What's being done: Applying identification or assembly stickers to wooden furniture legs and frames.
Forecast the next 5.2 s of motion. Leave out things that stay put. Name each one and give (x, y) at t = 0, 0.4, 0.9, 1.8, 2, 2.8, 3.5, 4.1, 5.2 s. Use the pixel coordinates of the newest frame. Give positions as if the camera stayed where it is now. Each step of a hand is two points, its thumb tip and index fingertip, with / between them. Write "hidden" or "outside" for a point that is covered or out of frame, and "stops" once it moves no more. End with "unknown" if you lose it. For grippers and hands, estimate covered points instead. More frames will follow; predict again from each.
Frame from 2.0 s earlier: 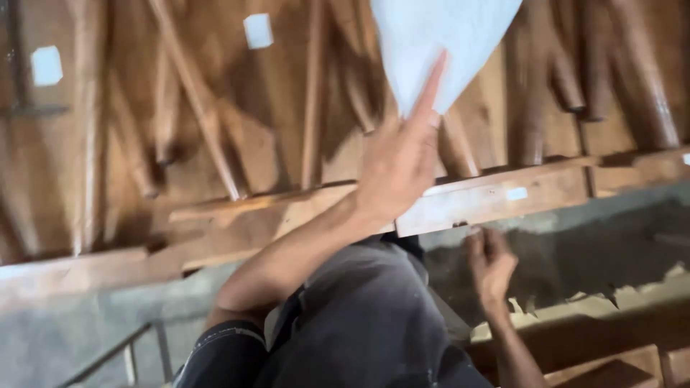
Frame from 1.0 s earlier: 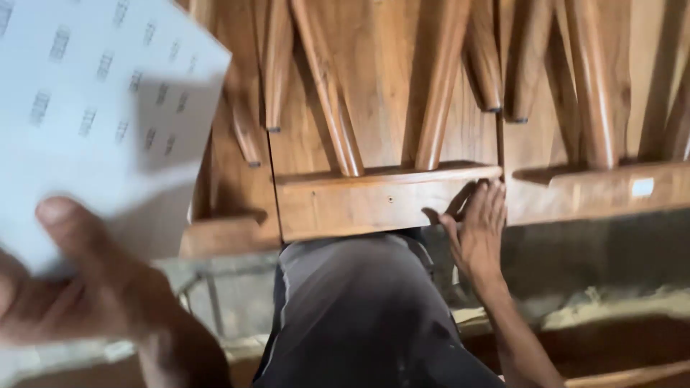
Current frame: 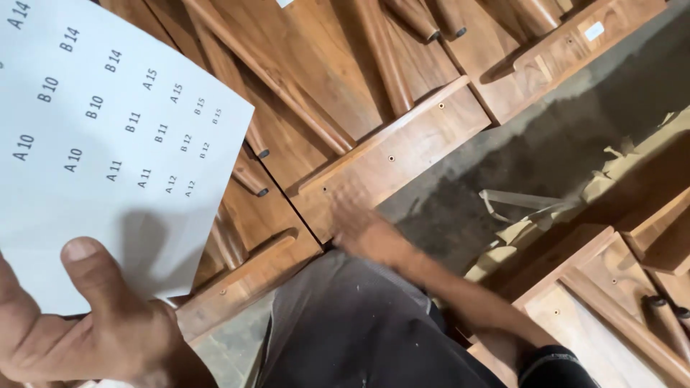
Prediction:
white sheet of printed labels: (113, 156) (197, 76) (361, 55) (370, 48) (338, 25) (392, 180) (392, 170) (383, 186) (215, 196)
small white B3 sticker: hidden hidden hidden hidden hidden (373, 179) (383, 210) (402, 216) (409, 147)
small white B3 sticker: hidden hidden hidden hidden hidden (363, 162) (379, 193) (374, 189) (185, 211)
small white B2 sticker: hidden hidden hidden hidden hidden (352, 148) (372, 176) hidden (171, 204)
small white B2 sticker: hidden hidden hidden hidden hidden (340, 139) (363, 161) hidden (160, 199)
left hand: (82, 252)/(17, 224) (313, 157)/(304, 127) (363, 134)/(364, 102) (356, 123)/(366, 88) (347, 143)/(336, 101) (363, 242)/(349, 195) (373, 228)/(359, 181) (375, 228)/(361, 171) (219, 237)/(146, 219)
right hand: (344, 236)/(340, 208) (382, 151)/(414, 132) (425, 87)/(462, 88) (369, 237)/(359, 224) (451, 195)/(429, 192) (478, 185)/(497, 129) (399, 211)/(393, 190) (419, 216)/(420, 208) (419, 146)/(424, 130)

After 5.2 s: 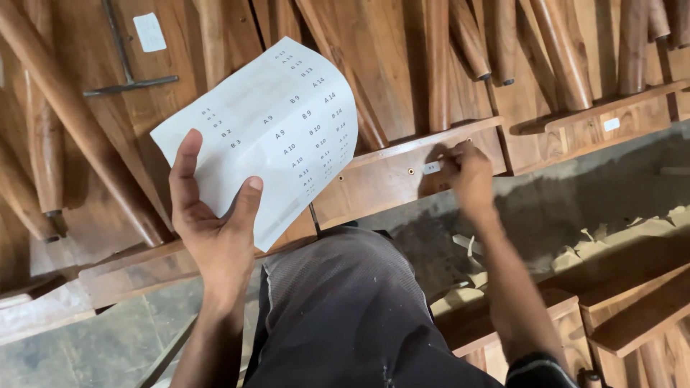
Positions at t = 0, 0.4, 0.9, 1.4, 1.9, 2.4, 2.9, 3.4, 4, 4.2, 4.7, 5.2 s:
white sheet of printed labels: (270, 140) (287, 126) (323, 153) (387, 146) (401, 168) (407, 154) (375, 47) (414, 67) stops
small white B3 sticker: (236, 143) (251, 124) (294, 143) (365, 180) (404, 201) (409, 199) hidden hidden hidden hidden hidden hidden
small white B2 sticker: (226, 131) (244, 116) (310, 142) (365, 164) (398, 184) (403, 177) hidden hidden hidden hidden hidden hidden
small white B2 sticker: (218, 123) (262, 130) (316, 138) (365, 145) (393, 167) (398, 160) hidden hidden hidden hidden hidden hidden
left hand: (258, 181)/(196, 137) (267, 167)/(209, 117) (299, 183)/(260, 128) (348, 208)/(336, 153) (384, 210)/(385, 181) (390, 207)/(387, 170) (378, 136)/(422, 83) (416, 136)/(431, 101) (425, 141)/(434, 102) (415, 137)/(430, 106) (417, 140)/(433, 104) (417, 138)/(424, 113)
right hand: (441, 169)/(449, 157) (434, 189)/(433, 162) (424, 199)/(423, 183) (493, 200)/(495, 171) (405, 205)/(410, 180) (413, 203)/(417, 193) (447, 166)/(453, 161) (440, 152)/(450, 147) (439, 148)/(462, 124) (453, 148)/(460, 125) (448, 149)/(456, 124) (447, 152)/(456, 124)

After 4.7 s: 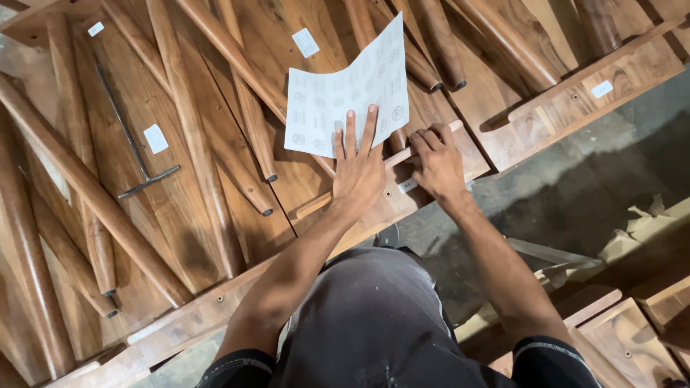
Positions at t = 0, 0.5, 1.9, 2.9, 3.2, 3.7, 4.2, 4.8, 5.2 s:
white sheet of printed labels: (349, 101) (349, 102) (75, 207) outside outside outside (9, 266) (143, 233) (147, 231)
small white B2 sticker: hidden hidden (82, 207) outside outside outside hidden hidden hidden
small white B2 sticker: hidden hidden (57, 207) outside outside outside hidden hidden hidden
left hand: (374, 163)/(378, 127) (375, 160)/(375, 136) (163, 234)/(100, 217) outside outside outside (97, 327)/(81, 298) (178, 295)/(179, 268) (180, 288)/(181, 260)
right hand: (413, 162)/(412, 137) (415, 165)/(413, 137) (366, 235)/(371, 215) (251, 299)/(278, 267) (180, 356)/(194, 322) (211, 334)/(209, 314) (272, 352)/(263, 354) (257, 264)/(284, 242) (219, 316)/(246, 291)

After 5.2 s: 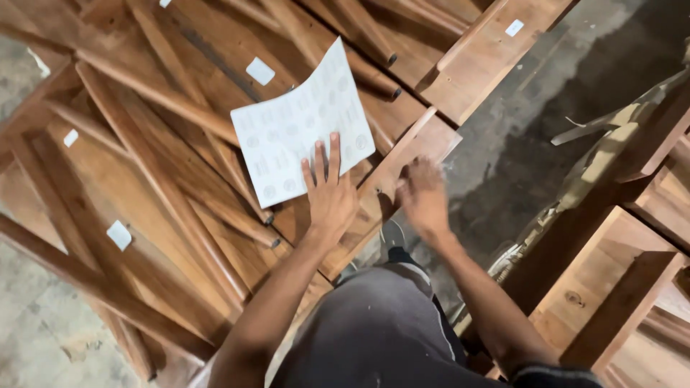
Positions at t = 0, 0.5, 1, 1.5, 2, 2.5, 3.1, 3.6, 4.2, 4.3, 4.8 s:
white sheet of printed labels: (305, 129) (307, 141) (328, 150) (361, 166) (387, 200) (404, 195) (161, 222) (158, 263) (173, 247) (171, 247) (172, 227)
small white B2 sticker: hidden hidden (330, 162) (364, 188) (415, 200) (422, 205) (414, 180) (402, 175) stops
small white B2 sticker: hidden hidden (298, 158) (337, 185) (368, 193) (397, 201) (158, 247) (152, 280) (170, 264) (170, 264) (173, 249)
left hand: (347, 181)/(342, 150) (332, 181)/(333, 152) (323, 221)/(308, 184) (335, 228)/(335, 199) (371, 253)/(382, 208) (386, 246)/(383, 189) (198, 288)/(118, 281) (193, 308)/(130, 315) (205, 296)/(146, 295) (204, 297)/(147, 293) (203, 286)/(145, 274)
right hand: (396, 191)/(409, 164) (451, 216)/(449, 208) (442, 284)/(432, 283) (441, 232)/(433, 215) (398, 224)/(391, 192) (410, 217)/(407, 202) (414, 177)/(413, 172) (397, 174)/(399, 167) (408, 190)/(393, 177) (412, 202)/(392, 175) (413, 195)/(391, 172)

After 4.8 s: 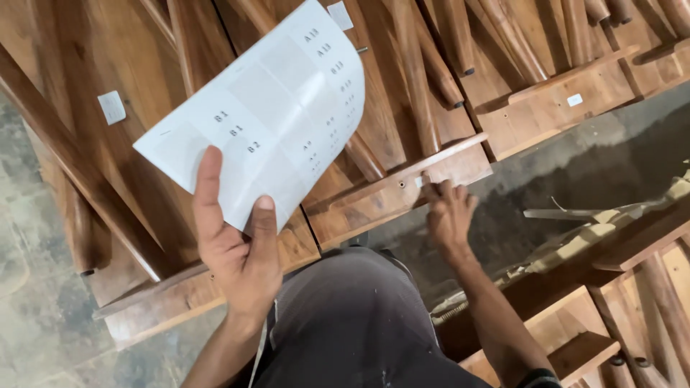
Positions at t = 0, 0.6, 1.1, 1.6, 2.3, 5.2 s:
white sheet of printed labels: (264, 124) (328, 128) (395, 170) (409, 174) (320, 91) (377, 102)
small white B2 sticker: (253, 148) (309, 153) (369, 196) (393, 200) hidden hidden
left hand: (266, 199)/(214, 159) (308, 206)/(275, 150) (365, 219)/(365, 188) (375, 218)/(383, 190) (393, 146)/(398, 125) (411, 160)/(423, 128)
right hand: (436, 204)/(426, 175) (438, 205)/(431, 186) (388, 203)/(384, 174) (401, 203)/(399, 189) (443, 182)/(448, 180) unknown

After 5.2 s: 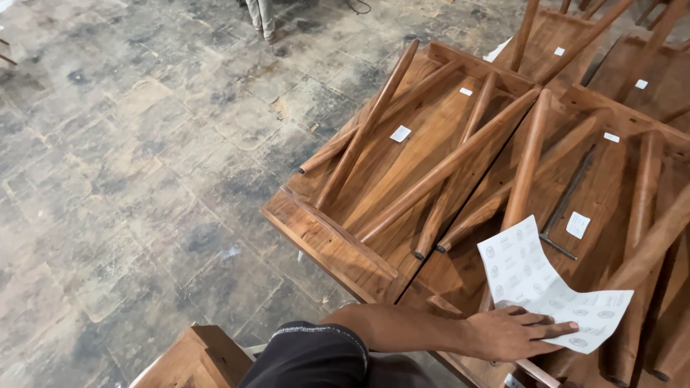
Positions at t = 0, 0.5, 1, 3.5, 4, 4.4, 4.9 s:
white sheet of printed labels: (544, 289) (545, 291) (550, 290) (506, 221) (334, 116) (358, 100) (308, 54)
left hand: (523, 354)/(561, 347) (518, 353)/(561, 348) (525, 351)/(565, 346) (445, 284)/(465, 237) (300, 141)/(293, 111) (309, 117)/(294, 73) (281, 78)/(266, 35)

